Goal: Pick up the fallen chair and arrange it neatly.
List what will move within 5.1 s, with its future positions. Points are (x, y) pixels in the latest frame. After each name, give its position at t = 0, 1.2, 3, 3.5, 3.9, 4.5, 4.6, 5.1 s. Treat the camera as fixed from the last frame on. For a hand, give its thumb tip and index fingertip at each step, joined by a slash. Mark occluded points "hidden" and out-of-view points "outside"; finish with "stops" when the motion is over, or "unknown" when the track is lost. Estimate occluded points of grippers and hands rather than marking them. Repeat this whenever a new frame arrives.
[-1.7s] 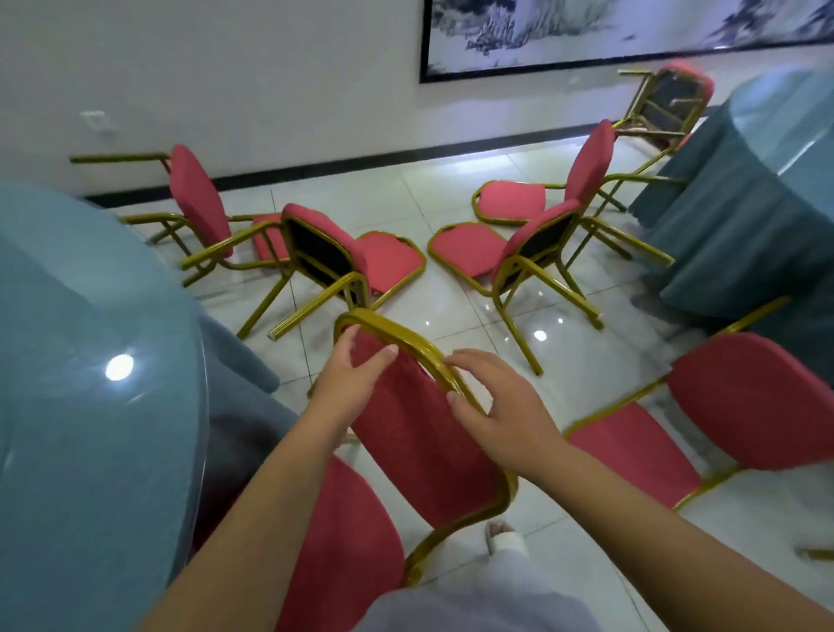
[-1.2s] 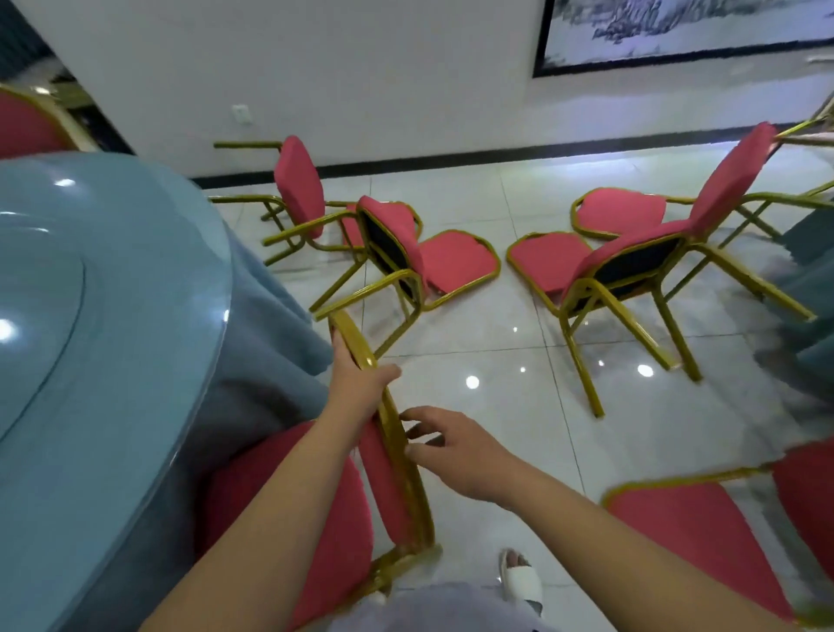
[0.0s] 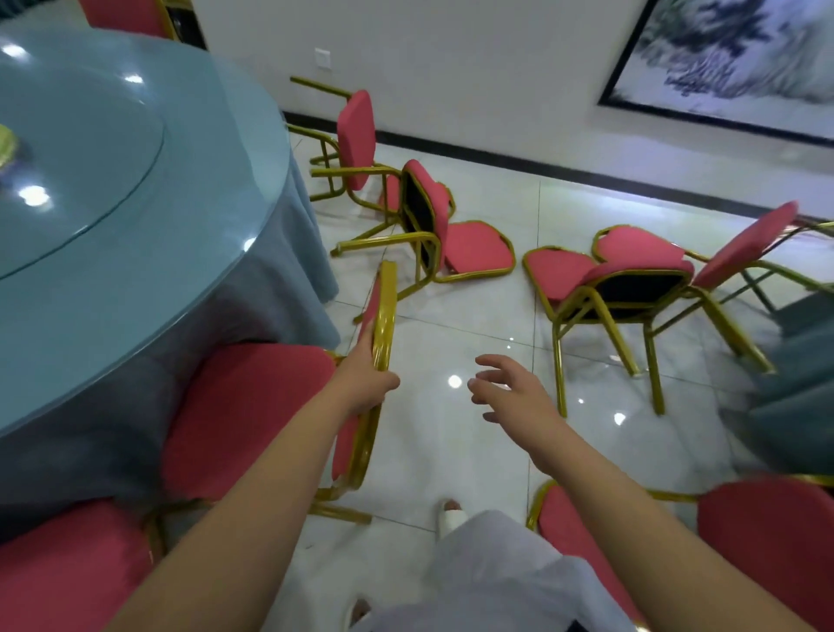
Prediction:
red chair with gold frame: (306, 410) (305, 345) stops
red chair with gold frame: (437, 237) (437, 237) (426, 251) (419, 262) (419, 258) (439, 224) (428, 234) (418, 205)
left hand: (395, 382)/(375, 315) (478, 208)/(458, 187) (419, 174)/(412, 177) (415, 186)/(404, 188) (421, 174)/(414, 177) (401, 134)/(404, 129) (386, 147)/(385, 142) (364, 130)/(358, 122)
right hand: (470, 377)/(472, 359) (545, 209)/(546, 207) (440, 222)/(431, 241) (439, 216)/(432, 239) (449, 207)/(446, 229) (436, 172)/(454, 190) (418, 180)/(442, 194) (390, 118)/(394, 117)

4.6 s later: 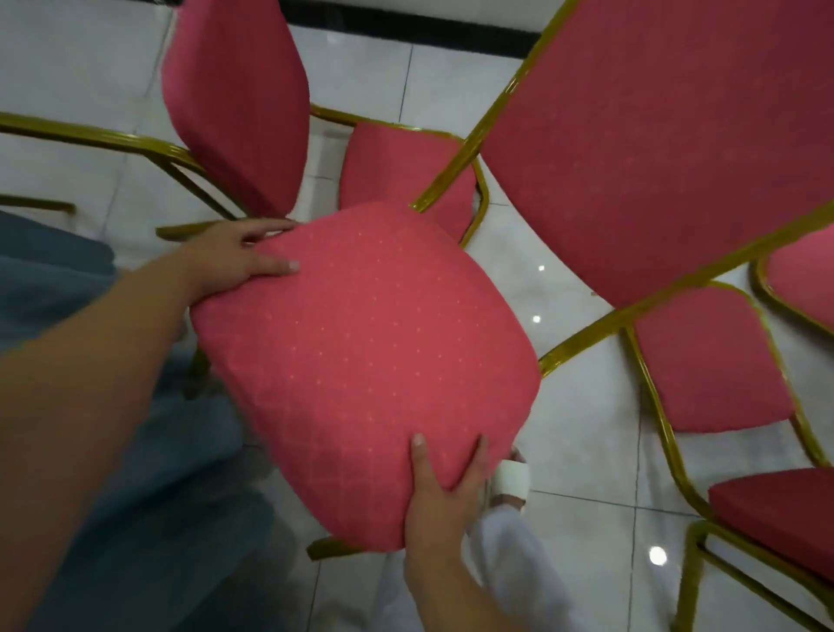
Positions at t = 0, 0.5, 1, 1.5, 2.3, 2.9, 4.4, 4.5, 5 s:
red chair with gold frame: (443, 319) (415, 299) (321, 376) (172, 352) stops
left hand: (301, 269)/(300, 225) (140, 432)/(115, 353) unknown
right hand: (416, 433)/(490, 426) (221, 472)/(266, 359) unknown

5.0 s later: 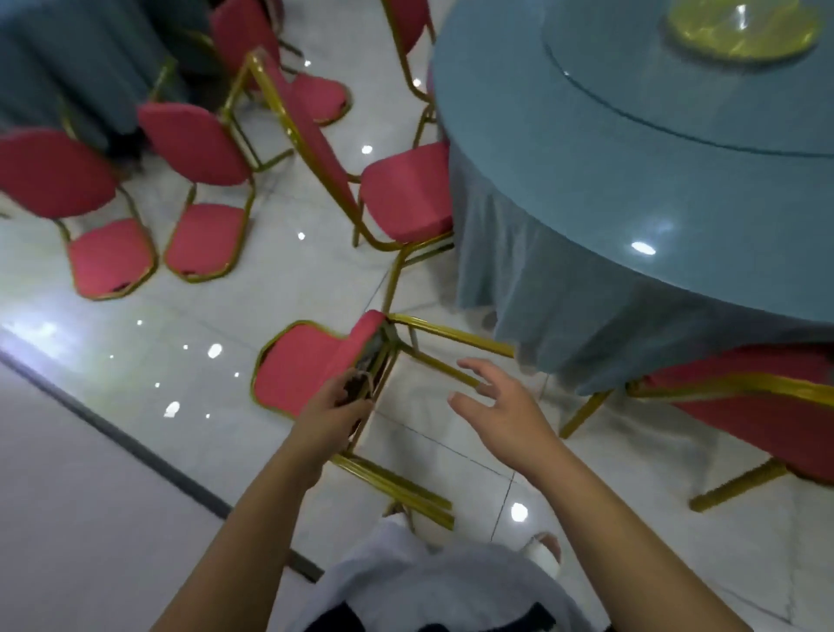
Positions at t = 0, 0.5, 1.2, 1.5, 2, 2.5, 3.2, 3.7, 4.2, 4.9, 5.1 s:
red chair with gold frame: (345, 365) (345, 365) (347, 384) (361, 390) (358, 390) (311, 363) (356, 374) (409, 398) (409, 398) (407, 376) (410, 373)
left hand: (370, 403)/(361, 371) (273, 440)/(266, 432) (290, 410)/(294, 439) (320, 409)/(325, 432) (310, 409)/(312, 428) (271, 396)/(256, 416) (364, 502)/(328, 504) (299, 446)/(248, 450) (224, 266)/(201, 262) (278, 239)/(281, 231) (255, 249)/(266, 243)
right hand: (450, 386)/(458, 352) (342, 357)/(348, 331) (351, 320)/(375, 313) (367, 335)/(379, 331) (355, 331)/(372, 321) (330, 306)/(336, 290) (430, 414)/(414, 377) (417, 366)/(409, 329) (282, 329)/(312, 289) (227, 313)/(300, 272) (248, 289)/(318, 251)

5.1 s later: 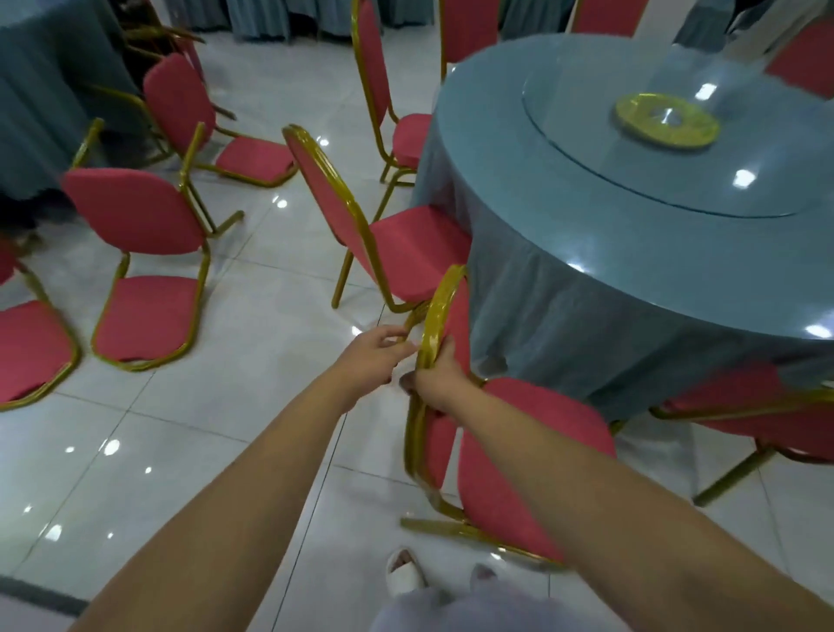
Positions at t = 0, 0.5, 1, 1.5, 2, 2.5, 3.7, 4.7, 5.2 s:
red chair with gold frame: (489, 437) (494, 404) (494, 402) (533, 378) (553, 369) stops
red chair with gold frame: (143, 250) (143, 250) (143, 250) (143, 250) (143, 250) (143, 250) (143, 250) (124, 251) (81, 154)
left hand: (418, 340)/(413, 331) (451, 296)/(425, 267) (446, 326)/(446, 301) (459, 287)/(457, 273) (203, 262)/(201, 254) (47, 225)/(52, 226) (49, 296)/(50, 305) (53, 298)/(51, 311) outside
right hand: (397, 383)/(450, 332) (425, 402)/(447, 329) (478, 444)/(464, 363) (509, 295)/(505, 255) (282, 202)/(271, 186) (146, 168)/(137, 158) (141, 270)/(168, 272) (140, 278)/(155, 289) (122, 170)/(148, 175)

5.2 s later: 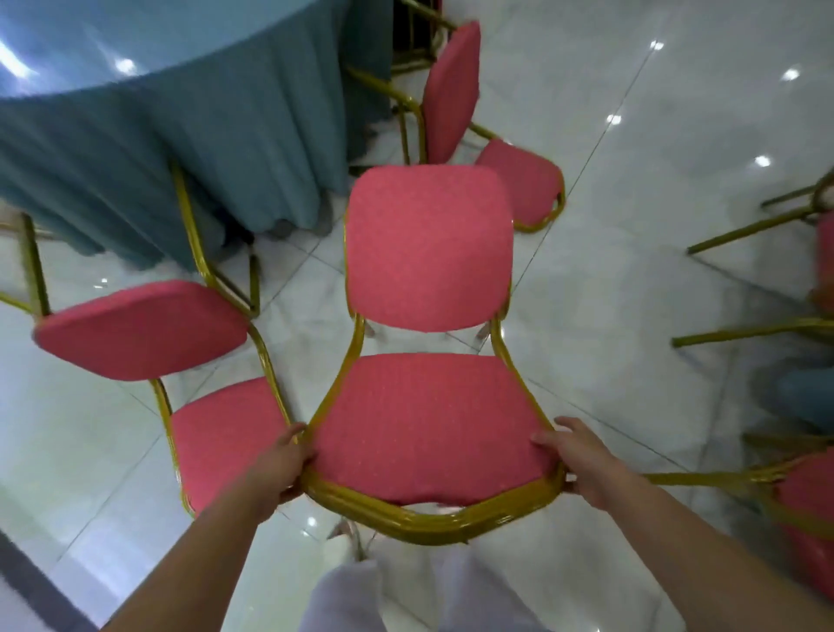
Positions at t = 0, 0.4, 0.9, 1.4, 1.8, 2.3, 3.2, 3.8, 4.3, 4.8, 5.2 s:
red chair with gold frame: (427, 332) (442, 286) (437, 175) (340, 326) stops
red chair with gold frame: (476, 130) (476, 130) (476, 130) (476, 130) (476, 130) (476, 130) (476, 130) (476, 130) (486, 151) (566, 45) outside
left hand: (314, 444)/(313, 430) (358, 362)/(355, 353) (413, 149)/(411, 139) (614, 60)/(615, 44) outside outside (644, 41)/(629, 53) (551, 185)/(543, 199) (530, 210)/(528, 221) (632, 118)/(628, 134) (719, 30)/(716, 55)
right hand: (529, 438)/(546, 420) (552, 336)/(570, 314) (527, 156)/(524, 136) (706, 70)/(720, 66) outside outside outside (561, 131)/(558, 131) (546, 154)/(552, 157) (631, 47)/(637, 51) outside

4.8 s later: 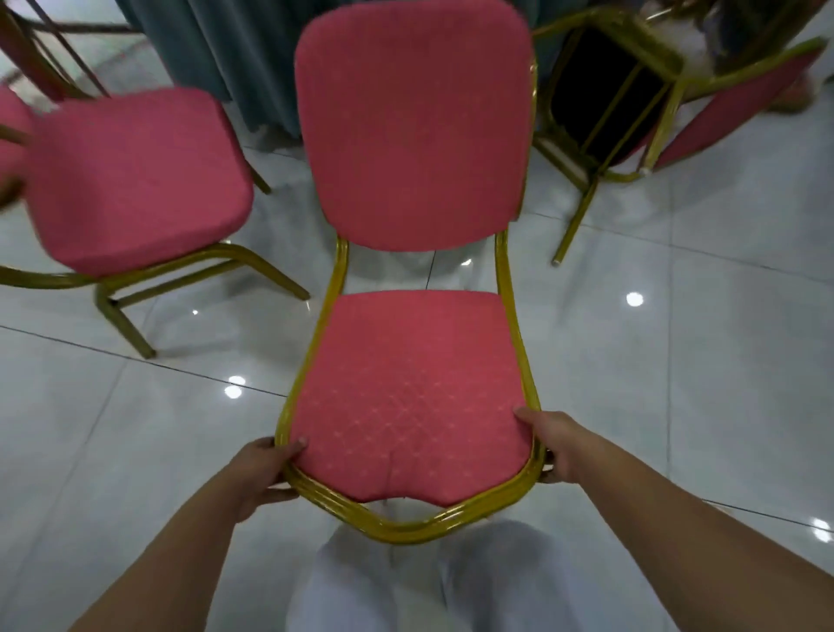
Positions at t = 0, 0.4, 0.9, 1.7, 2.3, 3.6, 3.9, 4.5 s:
red chair with gold frame: (417, 267) (403, 318) (418, 349) (459, 262) outside hidden hidden hidden
left hand: (308, 441)/(299, 447) (231, 549)/(224, 565) (97, 468)/(87, 512) outside outside outside outside outside
right hand: (514, 410)/(519, 428) (584, 459)/(586, 478) (722, 469)/(736, 489) outside outside outside outside outside

